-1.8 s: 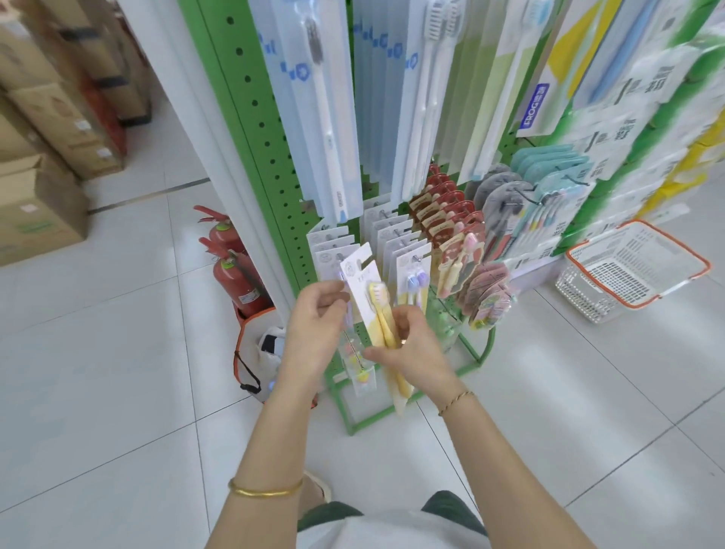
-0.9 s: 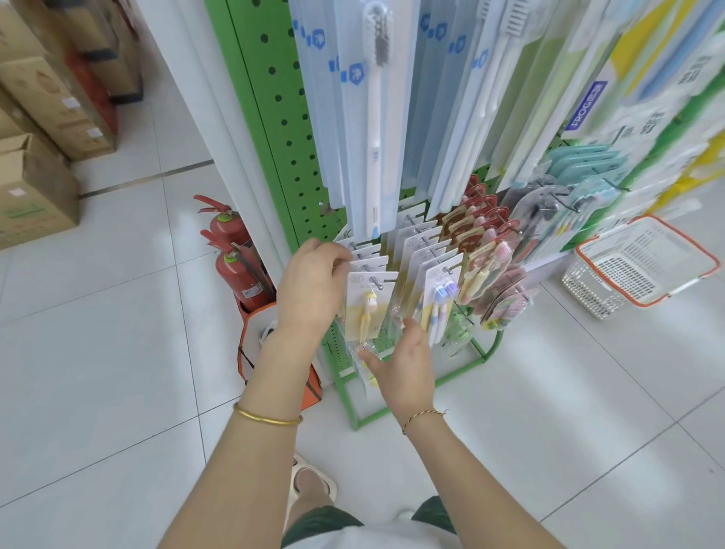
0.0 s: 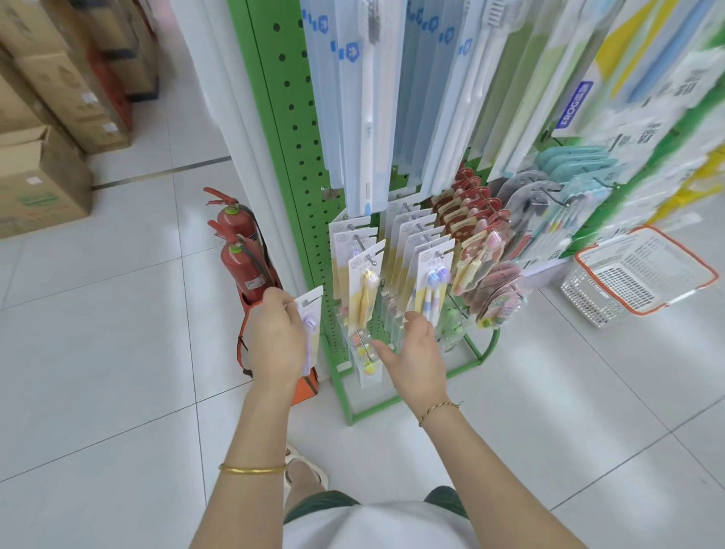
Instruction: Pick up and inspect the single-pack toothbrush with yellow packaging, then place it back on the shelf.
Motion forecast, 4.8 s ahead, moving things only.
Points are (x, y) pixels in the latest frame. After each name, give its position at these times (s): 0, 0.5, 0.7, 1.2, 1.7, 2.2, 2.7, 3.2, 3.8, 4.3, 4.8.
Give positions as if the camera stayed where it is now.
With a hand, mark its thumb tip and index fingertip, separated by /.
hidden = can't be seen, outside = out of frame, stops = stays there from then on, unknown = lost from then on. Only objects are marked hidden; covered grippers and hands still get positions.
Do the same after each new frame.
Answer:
purple toothbrush pack: (309, 333) (440, 386) (484, 380) (518, 347) (530, 329) (533, 319) (463, 347) (433, 358) (386, 315) (371, 307) (371, 298)
left hand: (284, 306)/(293, 309) (390, 300)/(398, 299) (474, 303)/(465, 301) (513, 379)/(513, 315) (485, 397)/(504, 324) (480, 361)/(494, 341) (458, 286)/(457, 271) (423, 299)/(427, 285) (332, 277)/(336, 262) (332, 236)/(335, 223) (339, 232)/(344, 232)
right hand: (376, 335)/(407, 310) (445, 360)/(458, 382) (489, 341)/(499, 368) (542, 312)/(535, 322) (552, 316)/(550, 320) (539, 307)/(533, 308) (475, 347)/(473, 345) (435, 370)/(409, 338) (359, 332)/(398, 303) (346, 318)/(388, 299) (367, 318)/(399, 293)

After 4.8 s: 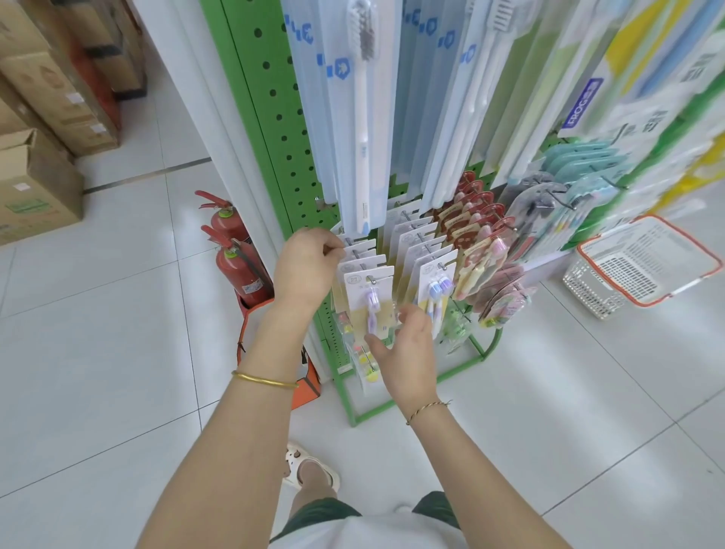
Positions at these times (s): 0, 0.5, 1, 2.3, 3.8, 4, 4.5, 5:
purple toothbrush pack: hidden (327, 303) (384, 409) (493, 367) (534, 338) (534, 336) (498, 365) (476, 365)
left hand: (336, 245)/(341, 244) (295, 271)/(303, 269) (346, 357)/(354, 362) (498, 334)/(485, 315) (503, 380)/(517, 357) (505, 368)/(501, 365) (500, 289)/(505, 285) (464, 302)/(476, 298)
right hand: (368, 333)/(400, 306) (375, 339)/(405, 309) (421, 368)/(426, 355) (502, 312)/(490, 333) (571, 303)/(547, 303) (549, 312)/(545, 305) (506, 345)/(500, 341) (493, 379)/(449, 343)

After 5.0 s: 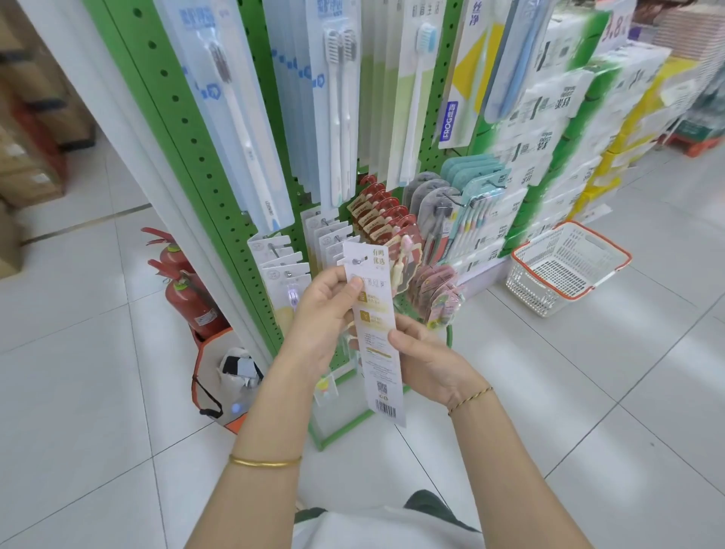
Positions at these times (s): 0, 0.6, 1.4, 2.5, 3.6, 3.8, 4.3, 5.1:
purple toothbrush pack: (376, 333) (323, 326) (300, 318) (297, 312) stops
pink toothbrush pack: hidden hidden hidden (250, 298) (398, 350) (407, 329) (452, 301) (419, 310)
left hand: (359, 280)/(369, 276) (260, 299)/(267, 287) (231, 276)/(238, 265) (221, 269)/(227, 268) (393, 282)/(376, 267) (416, 306)/(399, 271) (434, 371)/(427, 298) (417, 302)/(417, 302)
right hand: (379, 335)/(360, 323) (295, 340)/(333, 308) (274, 330)/(316, 313) (297, 338)/(327, 307) (403, 303)/(410, 331) (422, 285)/(413, 305) (481, 289)/(473, 292) (427, 295)/(418, 289)

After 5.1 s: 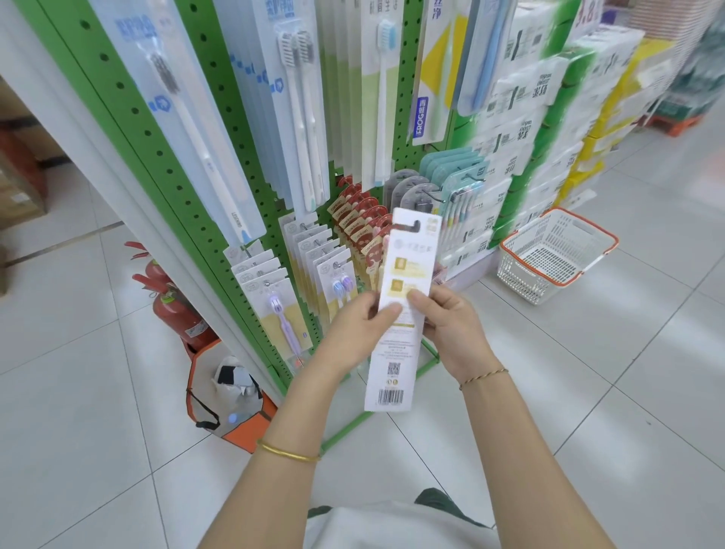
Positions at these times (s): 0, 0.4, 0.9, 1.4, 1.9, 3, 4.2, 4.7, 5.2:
pink toothbrush pack: (402, 311) (377, 336) (330, 346) (301, 334) (286, 323) (275, 309) (276, 318) stops
blue toothbrush pack: hidden hidden hidden hidden hidden hidden (356, 372) (378, 332) (421, 314)
left hand: (400, 303)/(400, 303) (362, 263)/(365, 254) (304, 279)/(298, 257) (217, 285)/(216, 266) (207, 279)/(209, 260) (215, 242)/(229, 245) (294, 297)/(302, 294) (373, 295)/(328, 251) (416, 370)/(414, 304)
right hand: (409, 295)/(401, 290) (378, 327)/(379, 322) (324, 349)/(318, 326) (277, 341)/(315, 312) (267, 337)/(308, 313) (266, 328)/(304, 297) (362, 344)/(364, 365) (383, 293)/(375, 306) (442, 285)/(441, 302)

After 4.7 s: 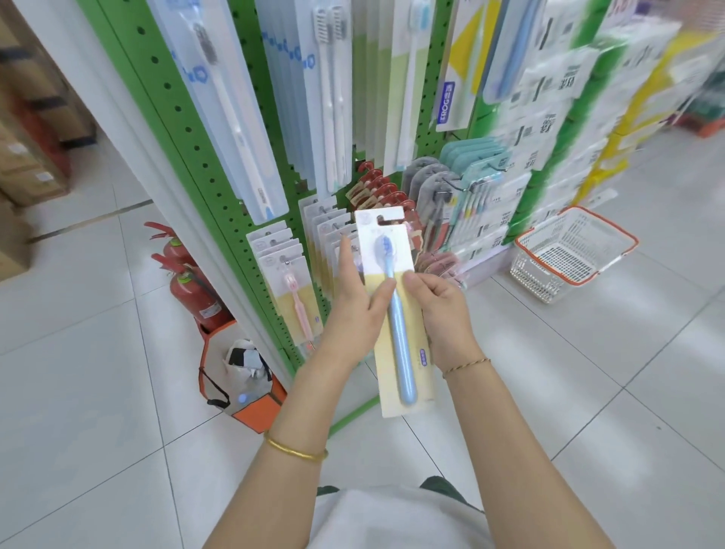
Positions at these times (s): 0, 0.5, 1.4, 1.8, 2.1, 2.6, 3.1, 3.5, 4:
blue toothbrush pack: (395, 314) (438, 299) (440, 288) (404, 305) (391, 316) (336, 319) (307, 310) (299, 298) (294, 295)
left hand: (392, 277)/(349, 232) (432, 352)/(432, 288) (405, 325)/(414, 315) (395, 241)/(394, 232) (377, 240)/(386, 228) (272, 255)/(276, 250) (275, 280)/(277, 279) (270, 274)/(272, 280) (267, 272)/(268, 281)
right hand: (402, 276)/(393, 288) (461, 272)/(458, 288) (447, 270)/(440, 263) (408, 285)/(398, 279) (392, 305)/(380, 300) (309, 327)/(336, 297) (286, 320)/(325, 305) (280, 308)/(315, 297) (275, 303)/(311, 294)

